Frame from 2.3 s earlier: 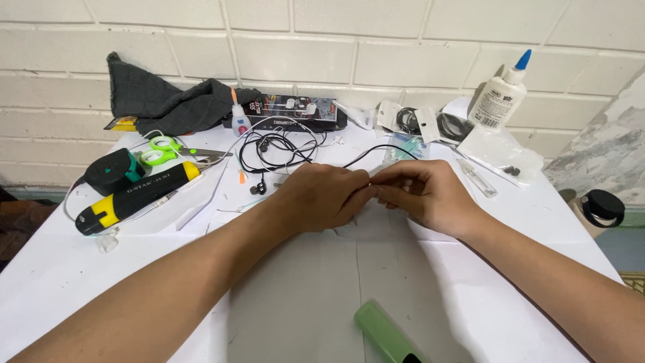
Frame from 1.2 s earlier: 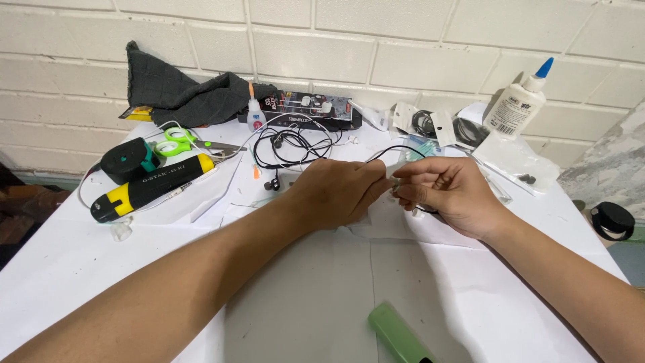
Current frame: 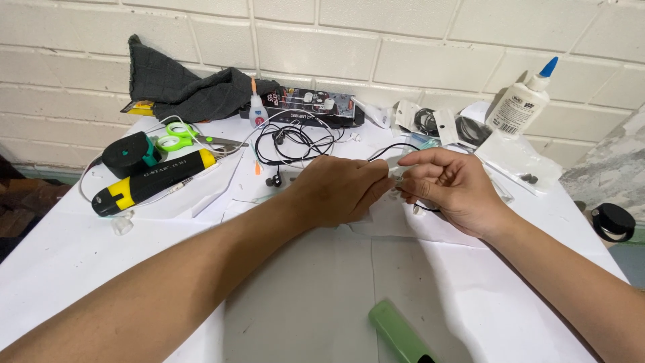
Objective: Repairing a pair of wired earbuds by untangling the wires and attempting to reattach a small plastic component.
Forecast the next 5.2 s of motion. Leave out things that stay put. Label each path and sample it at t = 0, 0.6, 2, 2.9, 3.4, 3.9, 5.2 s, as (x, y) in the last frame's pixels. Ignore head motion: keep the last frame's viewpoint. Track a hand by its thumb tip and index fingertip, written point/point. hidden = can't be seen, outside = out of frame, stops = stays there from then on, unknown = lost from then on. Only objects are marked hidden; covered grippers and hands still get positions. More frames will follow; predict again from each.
right hand: (406, 188)/(404, 160) (408, 188)/(405, 159) (404, 192)/(402, 163) (397, 200)/(391, 174) (394, 201)/(386, 176) (394, 201)/(386, 177) (392, 201)/(387, 182)

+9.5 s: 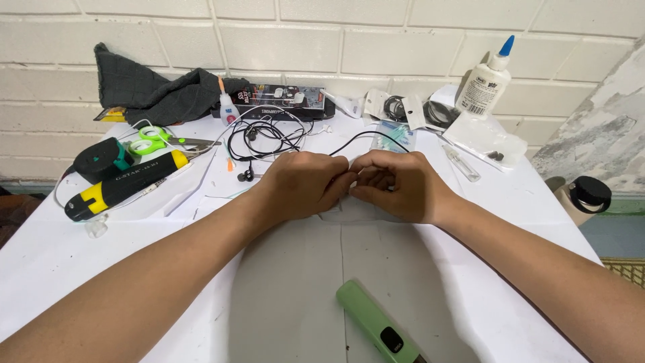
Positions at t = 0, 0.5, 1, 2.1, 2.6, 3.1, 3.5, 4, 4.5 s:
small white plastic earbud piece: (354, 185) (354, 183) (353, 183) (344, 196) (350, 180) (359, 168) (351, 148) (359, 139) (367, 163)
left hand: (350, 173)/(336, 183) (350, 173)/(336, 181) (348, 173)/(332, 180) (331, 194)/(320, 191) (341, 181)/(328, 183) (343, 168)/(326, 184) (332, 149)/(330, 149) (327, 149)/(328, 144) (314, 167)/(312, 166)
right hand: (357, 190)/(352, 176) (356, 190)/(352, 173) (360, 187)/(354, 172) (347, 199)/(338, 189) (359, 187)/(350, 174) (360, 175)/(356, 159) (361, 152)/(357, 136) (368, 143)/(361, 128) (374, 169)/(368, 154)

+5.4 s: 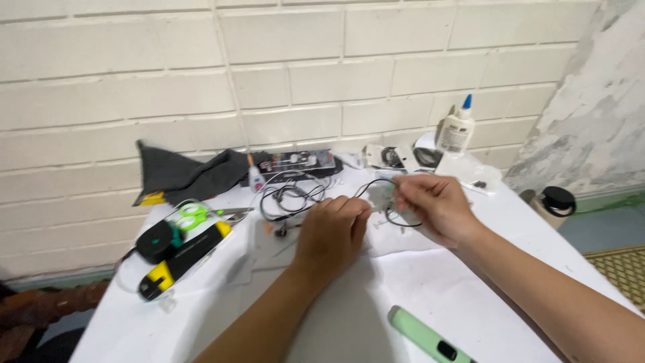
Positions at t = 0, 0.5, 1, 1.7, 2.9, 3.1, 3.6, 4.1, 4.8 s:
small white plastic earbud piece: hidden hidden hidden (420, 178) (417, 182) (421, 180) (421, 179) (401, 192) (432, 175)
pink tool with metal tip: hidden (300, 229) (318, 231) (334, 242) stops
left hand: (368, 208)/(365, 212) (379, 241)/(380, 233) (398, 257)/(379, 264) (349, 212)/(358, 209) (291, 173)/(330, 176) (260, 173)/(239, 150) (257, 175)/(255, 168) (263, 187)/(262, 175) (313, 159)/(324, 138)
right hand: (401, 187)/(395, 180) (453, 164)/(453, 163) (449, 167)/(450, 161) (424, 181)/(423, 174) (418, 187)/(418, 178) (425, 184)/(420, 174) (424, 186)/(423, 174) (403, 197)/(403, 187) (432, 180)/(435, 172)

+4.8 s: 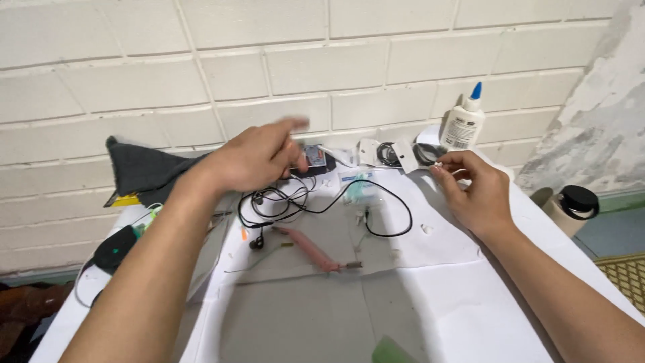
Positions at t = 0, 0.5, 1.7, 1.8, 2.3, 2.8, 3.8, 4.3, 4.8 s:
black wired earbuds: (282, 206) (282, 206) (282, 206) (289, 202) (295, 204) (338, 238) (353, 254) stops
small white plastic earbud piece: (437, 164) (431, 170) (428, 173) (429, 173) (431, 153) (423, 210) (419, 176) (409, 177) (416, 167)
white earbud cable: hidden hidden hidden hidden (337, 152) (332, 118) (237, 181) (393, 190) (407, 189)
left hand: (292, 152)/(307, 127) (293, 223)/(288, 208) (275, 179)/(278, 185) (279, 162)/(282, 166) (347, 90)/(358, 72) (296, 90)/(301, 70) (405, 185)/(397, 154) (404, 200)/(398, 183) (395, 186)/(391, 185)
right hand: (437, 171)/(441, 161) (431, 174)/(436, 167) (427, 178)/(431, 170) (427, 178)/(430, 171) (437, 155)/(423, 150) (428, 210)/(411, 223) (424, 167)/(405, 181) (416, 172)/(400, 180) (425, 164)/(414, 168)

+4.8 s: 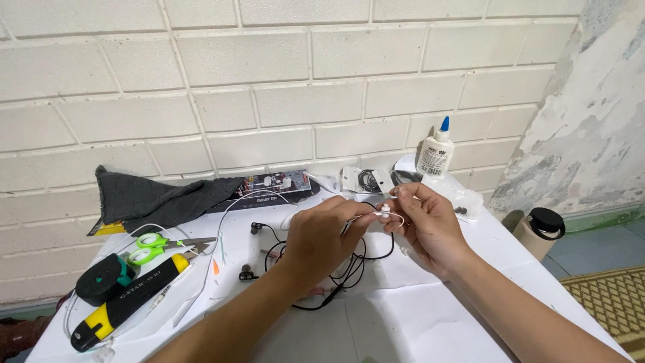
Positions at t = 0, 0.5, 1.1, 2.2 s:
small white plastic earbud piece: (392, 194) (388, 200) (378, 214) (373, 214)
white earbud cable: (383, 214) (369, 215) (271, 197) (271, 197)
left hand: (372, 211)/(369, 211) (364, 212)/(362, 215) (351, 224)/(349, 228) (253, 187)/(255, 160)
right hand: (400, 190)/(391, 194) (386, 205)/(386, 200) (382, 222)/(381, 215) (381, 220)/(378, 210)

